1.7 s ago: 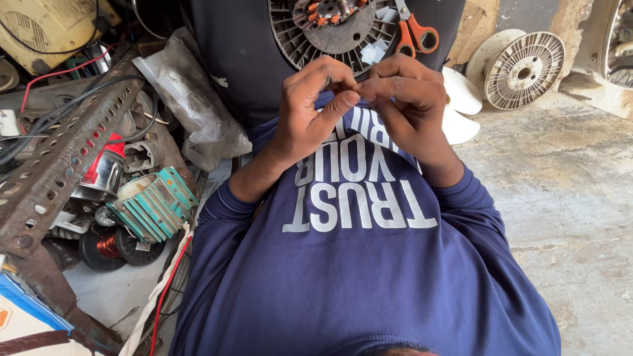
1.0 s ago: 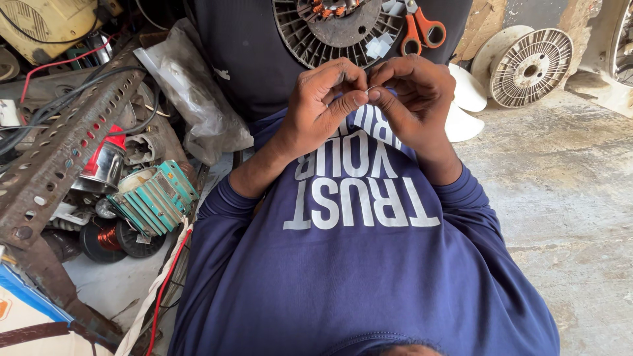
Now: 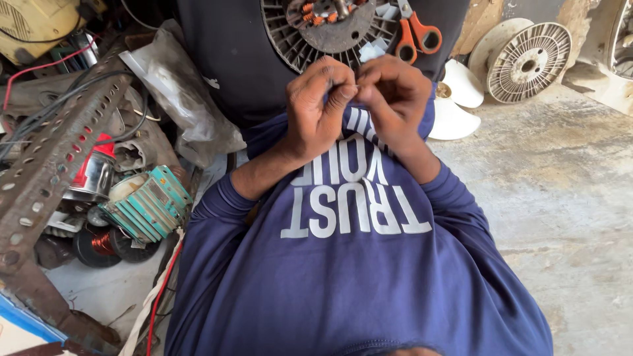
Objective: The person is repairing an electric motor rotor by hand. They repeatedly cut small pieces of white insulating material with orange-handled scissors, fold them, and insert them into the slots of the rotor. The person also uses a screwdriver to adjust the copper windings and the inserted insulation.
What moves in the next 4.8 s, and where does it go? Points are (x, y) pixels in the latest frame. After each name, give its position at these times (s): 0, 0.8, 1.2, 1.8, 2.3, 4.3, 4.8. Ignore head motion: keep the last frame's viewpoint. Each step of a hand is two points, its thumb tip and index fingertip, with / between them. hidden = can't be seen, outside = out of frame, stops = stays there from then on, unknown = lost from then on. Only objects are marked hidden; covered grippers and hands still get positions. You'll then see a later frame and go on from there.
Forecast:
copper-wound motor rotor with shaft: (326, 7) (337, 18) (340, 17) (340, 21) (344, 20) (334, 30) (326, 27)
small white insulation piece: (356, 87) (375, 50) (367, 61) (358, 61) (361, 61) hidden hidden
left hand: (356, 82)/(352, 86) (341, 61)/(339, 31) (346, 65)/(344, 39) (350, 63)/(347, 37) (352, 61)/(351, 36) (337, 76)/(341, 78) (334, 73)/(338, 76)
right hand: (359, 94)/(365, 82) (376, 45)/(380, 46) (370, 59)/(378, 59) (366, 56)/(367, 50) (359, 56)/(368, 52) unknown

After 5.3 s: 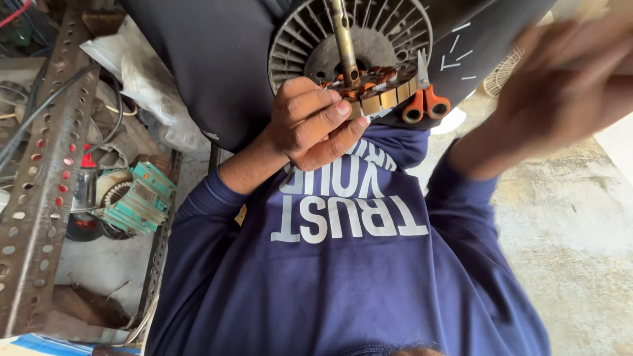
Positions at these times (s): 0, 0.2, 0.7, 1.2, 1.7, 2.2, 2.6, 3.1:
copper-wound motor rotor with shaft: (362, 91) (361, 87) (362, 82) (363, 81) (361, 78) (361, 78) (367, 76) (372, 82)
blue-handled screwdriver: hidden (490, 124) (474, 127) (463, 145) (435, 175) (450, 153) (470, 118) (464, 99)
left hand: (361, 116)/(367, 122) (362, 112)/(367, 116) (367, 106)/(370, 110) (368, 106)/(372, 108) (366, 100)/(371, 102) (364, 96)/(368, 98) (367, 112)/(368, 102) (383, 114)/(362, 96)

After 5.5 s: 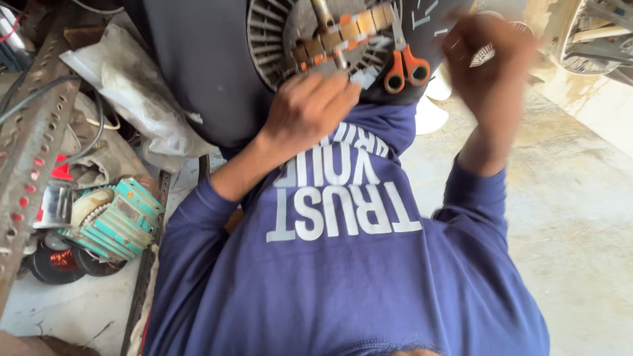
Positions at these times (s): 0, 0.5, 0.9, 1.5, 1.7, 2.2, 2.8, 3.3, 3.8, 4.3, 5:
orange-handled scissors: (404, 59) (389, 54) (343, 72) (398, 82) (398, 82) (398, 82) (398, 82) (398, 82) (398, 82) (398, 82) (407, 64)
small white insulation piece: hidden hidden hidden (273, 76) (237, 57) (261, 90) (267, 86) (303, 94) (296, 111) (369, 87) (352, 64)
orange, green and white plastic packet: hidden hidden hidden hidden hidden hidden (397, 142) (502, 154) hidden hidden hidden
left hand: (353, 99)/(355, 88) (358, 88)/(359, 78) (331, 89)/(335, 85) (274, 72)/(268, 67) (239, 52)/(231, 49) (264, 87)/(253, 85) (271, 82)/(259, 82) (301, 90)/(301, 86) (292, 109)/(295, 104) (362, 87)/(359, 81) (351, 68)/(349, 61)
right hand: (451, 29)/(451, 10) (388, 84)/(398, 61) (357, 99)/(367, 79) unknown

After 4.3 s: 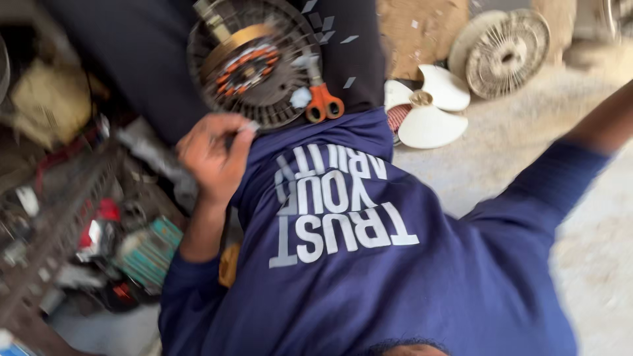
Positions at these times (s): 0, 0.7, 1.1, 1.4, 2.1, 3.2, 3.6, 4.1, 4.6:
orange-handled scissors: (320, 95) (304, 88) (318, 94) (267, 136) (252, 140) (253, 137) (251, 140) (256, 137) (274, 56)
small white insulation piece: (252, 126) (223, 112) (215, 113) (215, 112) (220, 113) (224, 106) (225, 107) (224, 108) (229, 106)
left hand: (244, 128)/(238, 123) (223, 116)/(219, 110) (213, 115)/(212, 114) (211, 115)/(210, 114) (220, 117)/(219, 118) (222, 110)/(218, 105) (224, 112)/(220, 108) (222, 111)/(220, 109) (226, 108)/(223, 103)
right hand: (520, 31)/(534, 22) (308, 104)/(309, 67) (322, 108)/(317, 88) (271, 155)/(266, 129) (257, 162)/(254, 133) (257, 154)/(260, 130) (258, 158)/(257, 135) (261, 152)/(268, 137) (287, 64)/(280, 48)

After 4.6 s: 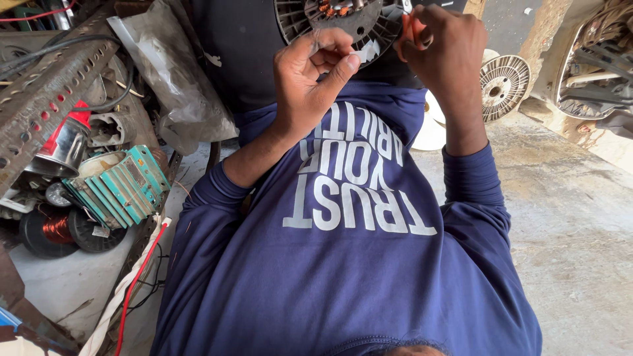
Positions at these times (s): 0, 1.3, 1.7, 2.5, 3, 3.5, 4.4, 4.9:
copper-wound motor rotor with shaft: (338, 6) (338, 6) (338, 6) (338, 6) (338, 6) outside (363, 54) (366, 56)
small white insulation piece: (357, 56) (380, 79) (381, 79) (381, 79) (382, 81) (384, 71) (377, 48) (379, 53)
left hand: (352, 57)/(352, 50) (378, 81)/(360, 74) (379, 82)/(369, 75) (379, 70)/(375, 72) (383, 76)/(377, 75) (350, 40)/(321, 4) (358, 50)/(356, 30) (360, 62)/(357, 37)
right hand: (403, 38)/(415, 17) (383, 91)/(387, 75) (386, 74)/(384, 70) (388, 83)/(385, 74) (387, 81)/(388, 76) (386, 66)/(390, 58) (379, 43)/(386, 44) (390, 49)/(386, 50)

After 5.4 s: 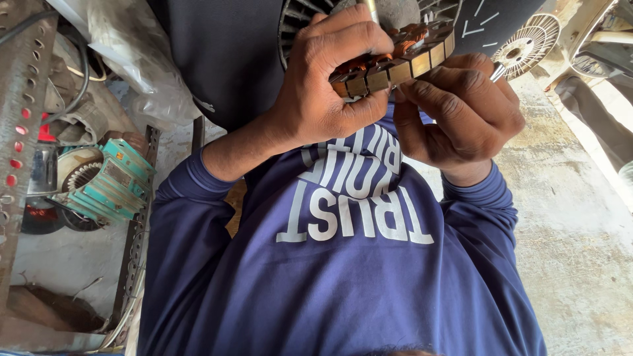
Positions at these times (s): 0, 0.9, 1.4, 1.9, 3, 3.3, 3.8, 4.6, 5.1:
copper-wound motor rotor with shaft: (392, 61) (379, 79) (375, 82) (385, 87) (430, 45) stops
orange-handled scissors: (452, 44) (452, 44) (452, 44) (452, 44) (452, 44) (452, 44) (484, 70) (418, 160) (420, 166)
small white insulation piece: (394, 89) (388, 101) hidden hidden hidden hidden hidden hidden hidden
small white insulation piece: hidden hidden hidden hidden (427, 92) (437, 85) (409, 104) (425, 121) (423, 121)
left hand: (383, 81)/(383, 61) (369, 104)/(372, 76) (369, 117)/(372, 83) (392, 142)/(383, 90) (421, 145)/(414, 91) (399, 139)/(398, 119) (412, 108)/(405, 103) (411, 123)/(405, 119) (412, 126)/(406, 123)
right hand: (400, 83)/(404, 77) (380, 100)/(397, 93) (385, 103)/(403, 102) (404, 126)/(426, 125) (425, 110)/(437, 101) (442, 89)/(451, 92) (471, 86)/(489, 70) (392, 167)/(409, 134) (390, 177)/(405, 137)

